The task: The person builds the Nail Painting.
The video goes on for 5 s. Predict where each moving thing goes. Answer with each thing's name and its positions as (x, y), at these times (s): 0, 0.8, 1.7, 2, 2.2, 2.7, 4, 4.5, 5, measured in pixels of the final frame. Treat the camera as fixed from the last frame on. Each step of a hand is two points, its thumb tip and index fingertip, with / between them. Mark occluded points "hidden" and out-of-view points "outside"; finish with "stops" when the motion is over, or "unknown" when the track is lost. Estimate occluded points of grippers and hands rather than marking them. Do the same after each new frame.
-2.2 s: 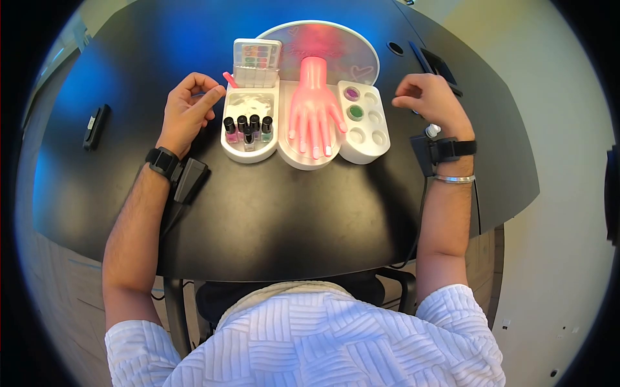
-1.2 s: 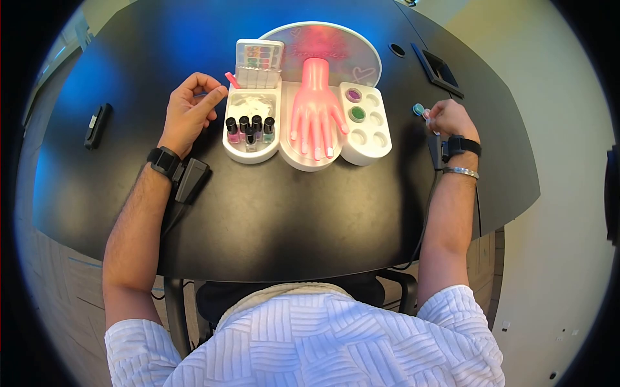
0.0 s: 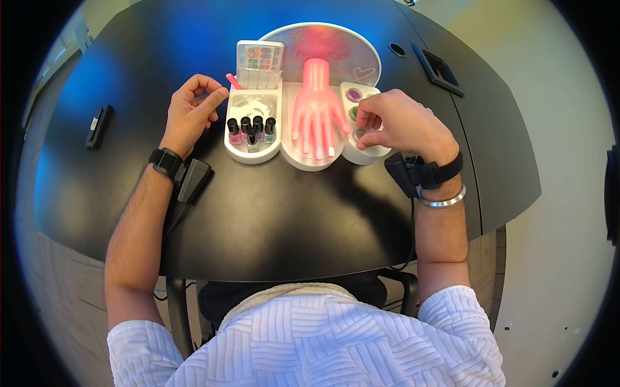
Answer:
teal glitter jar: (419, 109) (419, 109) (396, 89) (373, 98) stops
pink glitter jar: (427, 114) (427, 114) hidden hidden hidden hidden (392, 91) (400, 107) hidden
right hand: (366, 137)/(371, 125) (428, 100)/(428, 92) (399, 89)/(402, 82) (379, 96)/(379, 88) (375, 98)/(377, 91) (397, 93)/(400, 87) (391, 91)/(395, 85) (400, 107)/(403, 100) (373, 98)/(376, 89)

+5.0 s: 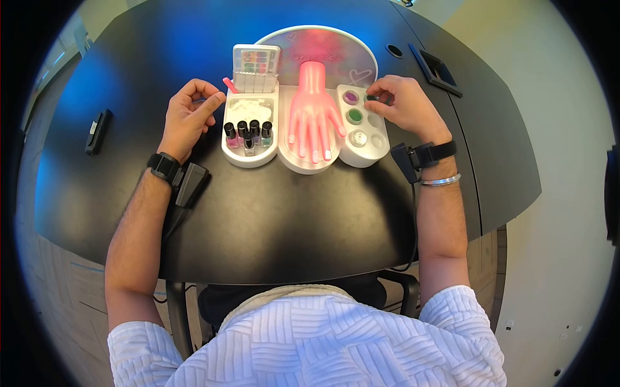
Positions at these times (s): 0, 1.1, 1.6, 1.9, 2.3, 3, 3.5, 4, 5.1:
teal glitter jar: (371, 99) (375, 119) stops
pink glitter jar: hidden hidden (396, 110) (391, 95) (370, 99) stops
white glitter jar: (434, 130) (434, 130) (434, 130) (434, 130) (434, 130) (434, 130) (429, 118) (376, 119) (389, 144)
right hand: (369, 100)/(372, 91) (385, 113)/(384, 101) (396, 109)/(397, 101) (391, 97)/(393, 88) (373, 99)/(374, 94) (424, 112)/(431, 105) (426, 116)/(430, 109) (382, 124)/(383, 109) (368, 168)/(377, 132)

